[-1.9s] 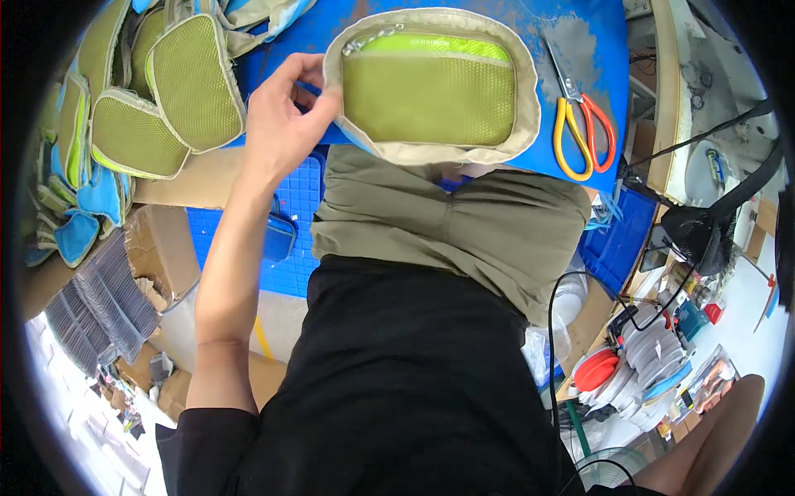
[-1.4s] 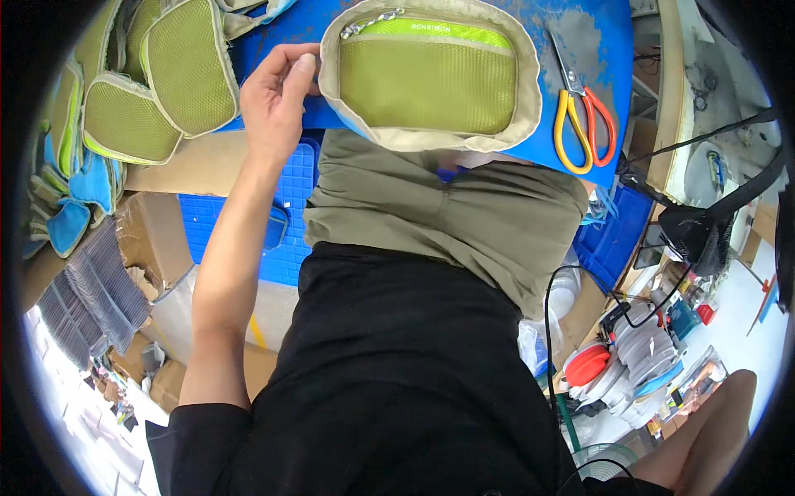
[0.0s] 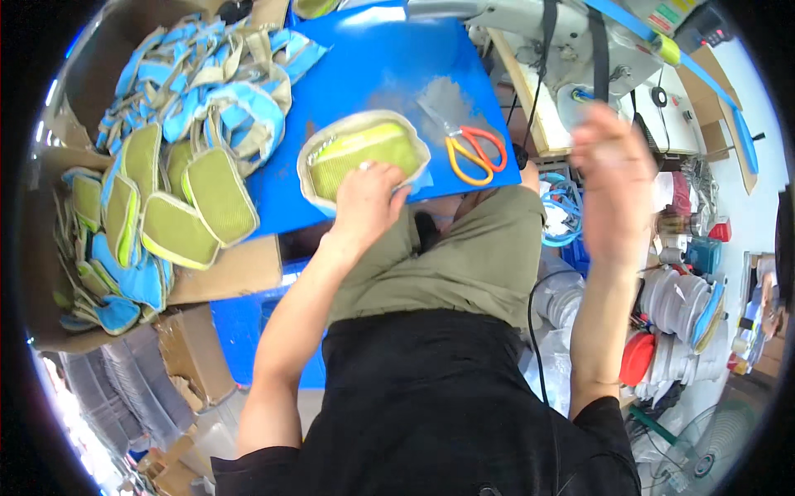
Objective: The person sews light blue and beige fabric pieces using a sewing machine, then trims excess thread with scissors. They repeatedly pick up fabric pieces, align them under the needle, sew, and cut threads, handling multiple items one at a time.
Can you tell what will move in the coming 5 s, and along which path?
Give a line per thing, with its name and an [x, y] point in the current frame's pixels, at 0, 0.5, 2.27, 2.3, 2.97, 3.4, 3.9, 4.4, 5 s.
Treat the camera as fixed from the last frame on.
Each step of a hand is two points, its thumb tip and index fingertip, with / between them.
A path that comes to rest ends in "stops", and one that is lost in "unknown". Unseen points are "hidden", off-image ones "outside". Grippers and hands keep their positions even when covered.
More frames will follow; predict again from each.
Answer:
green mesh pouch panel with blue backing: [363, 156] [405, 242] [388, 255] [388, 256] [448, 291] [391, 307] [403, 204] [397, 224] [449, 238]
blue and beige fabric loop: [354, 124] [385, 200] hidden hidden hidden [407, 229] [367, 169] [394, 192] [403, 227]
left hand: [401, 189]/[401, 178] [393, 175]/[403, 167] [412, 231]/[395, 214] [414, 233]/[395, 216] [403, 318]/[390, 305] [409, 281]/[403, 277] [375, 193]/[388, 165] [422, 208]/[422, 235] [353, 283]/[373, 336]
right hand: [597, 157]/[594, 119] [443, 213]/[431, 176] [420, 227]/[407, 217] [420, 229]/[408, 219] [449, 344]/[451, 331] [435, 268]/[444, 258] [408, 189]/[429, 182] [438, 218]/[439, 204] [465, 256]/[461, 234]

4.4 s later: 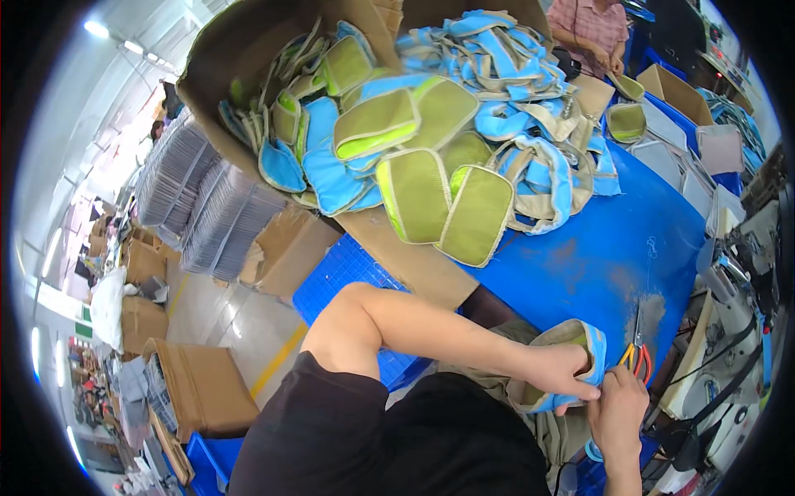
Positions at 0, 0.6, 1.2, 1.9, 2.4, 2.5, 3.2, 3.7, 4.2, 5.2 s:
green mesh pouch panel with blue backing: [565, 372] [596, 418] [571, 364] [586, 378] [578, 382] [578, 383] [577, 407] [562, 454] [578, 427] [571, 424]
blue and beige fabric loop: [586, 353] [586, 391] [598, 386] [567, 379] [575, 366] [580, 369] [585, 395] [539, 406] [561, 390] [525, 374]
left hand: [602, 390]/[580, 399] [572, 421]/[532, 447] [609, 388]/[571, 422] [589, 388]/[573, 417] [544, 381]/[545, 416] [576, 364]/[576, 416] [566, 400]/[530, 435] [537, 361]/[487, 382] [579, 392]/[567, 414] [522, 374]/[493, 408]
right hand: [593, 396]/[604, 390] [585, 432]/[596, 418] [588, 417]/[600, 411] [587, 395]/[603, 379] [579, 423]/[591, 412] [579, 419]/[593, 407] [577, 414]/[586, 412] [578, 455]/[590, 447] [572, 432]/[594, 418] [586, 445]/[591, 446]

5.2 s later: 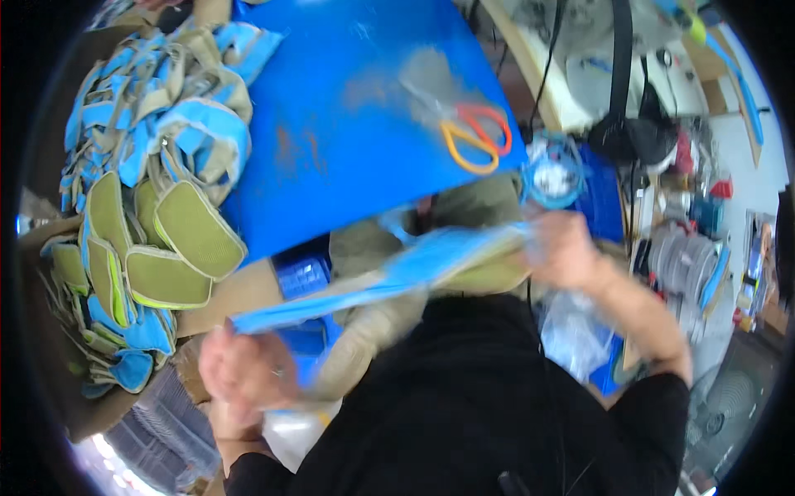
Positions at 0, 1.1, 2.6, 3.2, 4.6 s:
green mesh pouch panel with blue backing: [472, 260] [321, 252] hidden [244, 169] [352, 172]
blue and beige fabric loop: [335, 316] [301, 233] [299, 239] [236, 274] [116, 210]
left hand: [329, 325]/[350, 374] [300, 246]/[314, 208] [258, 233]/[284, 209] [159, 285]/[180, 244] [334, 176]/[322, 164]
right hand: [516, 259]/[522, 253] [351, 178]/[368, 234] unknown

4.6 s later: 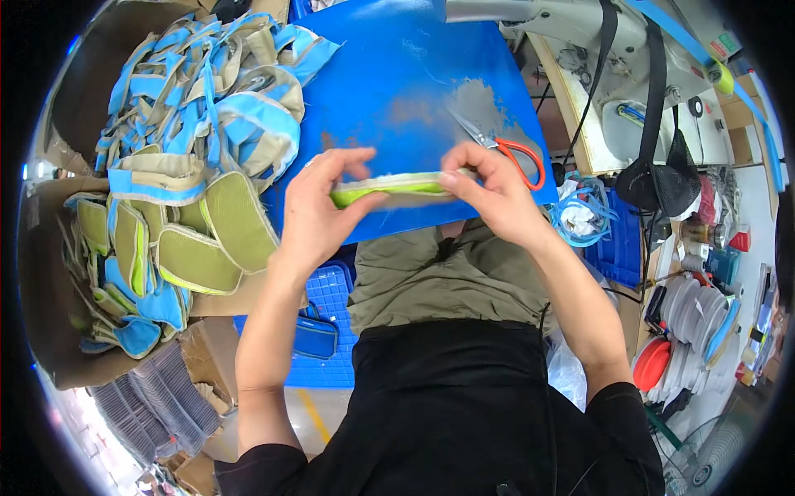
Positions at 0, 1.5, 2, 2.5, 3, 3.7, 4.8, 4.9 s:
green mesh pouch panel with blue backing: [395, 190] [386, 197] [384, 188] [401, 221] [410, 223] [404, 217] [424, 221] [424, 220]
left hand: [377, 191]/[368, 178] [308, 193]/[322, 179] [313, 198]/[326, 185] [400, 214]/[382, 159] [404, 215]/[393, 200] [308, 191]/[321, 191] [388, 216]/[390, 200] [385, 217]/[386, 201]
right hand: [442, 181]/[445, 182] [464, 197]/[442, 155] [451, 198]/[443, 157] [438, 177]/[423, 167] [435, 200]/[425, 168] [452, 210]/[453, 200] [450, 221]/[453, 199] [452, 218]/[456, 198]

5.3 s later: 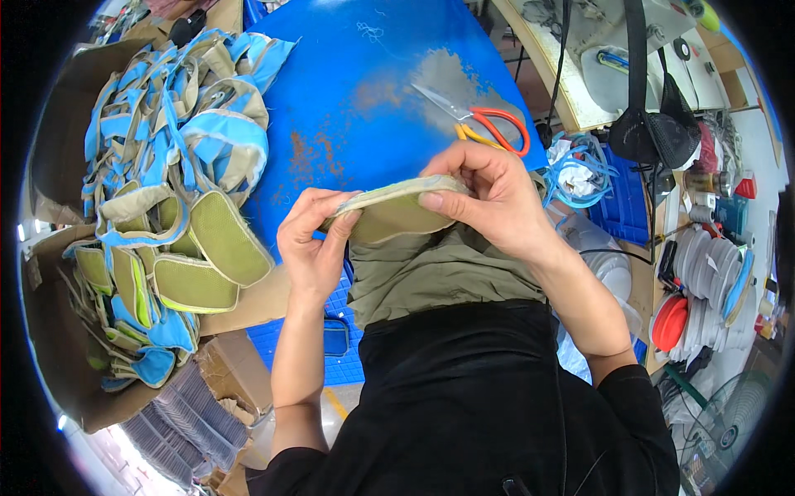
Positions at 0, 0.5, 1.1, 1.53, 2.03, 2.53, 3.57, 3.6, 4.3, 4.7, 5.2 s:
green mesh pouch panel with blue backing: [397, 210] [396, 213] [340, 197] [344, 200] [353, 195] [409, 233] [408, 243] [406, 243] [393, 235] [403, 202] [393, 181]
left hand: [357, 210]/[356, 195] [356, 210]/[353, 196] [350, 287]/[364, 291] [355, 301]/[373, 307] [366, 287]/[374, 289] [387, 171]/[386, 161] [338, 166]/[363, 184] [335, 166]/[361, 185] [336, 179]/[338, 186] [345, 236]/[337, 232] [397, 255]/[405, 250]
right hand: [425, 202]/[425, 183] [422, 210]/[429, 197] [469, 208]/[456, 206] [470, 216]/[475, 219] [462, 207]/[477, 177] [441, 187]/[440, 165] [445, 175]/[442, 179] [447, 173]/[443, 180] [450, 148]/[429, 159] [446, 177]/[435, 154] [456, 173]/[446, 154]

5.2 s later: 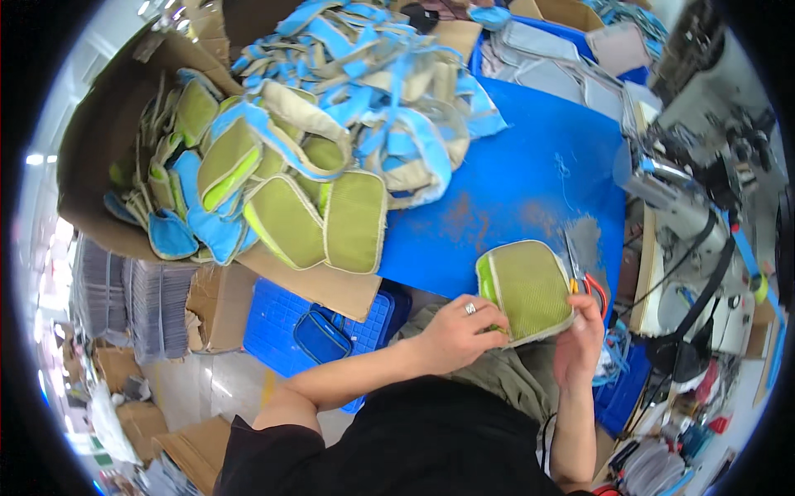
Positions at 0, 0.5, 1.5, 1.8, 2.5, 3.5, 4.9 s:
green mesh pouch panel with blue backing: [525, 291] [538, 167] [451, 186] stops
blue and beige fabric loop: [288, 128] [288, 128] [288, 128] [288, 128] [288, 128] [301, 134] [479, 265]
narrow light blue binding strip: hidden hidden [572, 385] [627, 437] hidden hidden hidden
left hand: [490, 340]/[502, 341] [425, 292]/[425, 275] [478, 382]/[500, 358] [478, 372]/[499, 354] [377, 214]/[371, 193] [273, 104]/[252, 91] [431, 235]/[453, 227]
right hand: [575, 318]/[573, 301] [594, 255]/[605, 247] [612, 412]/[619, 408] [653, 477]/[652, 476] [714, 396]/[726, 393] [541, 490]/[524, 481] [520, 276]/[536, 256]

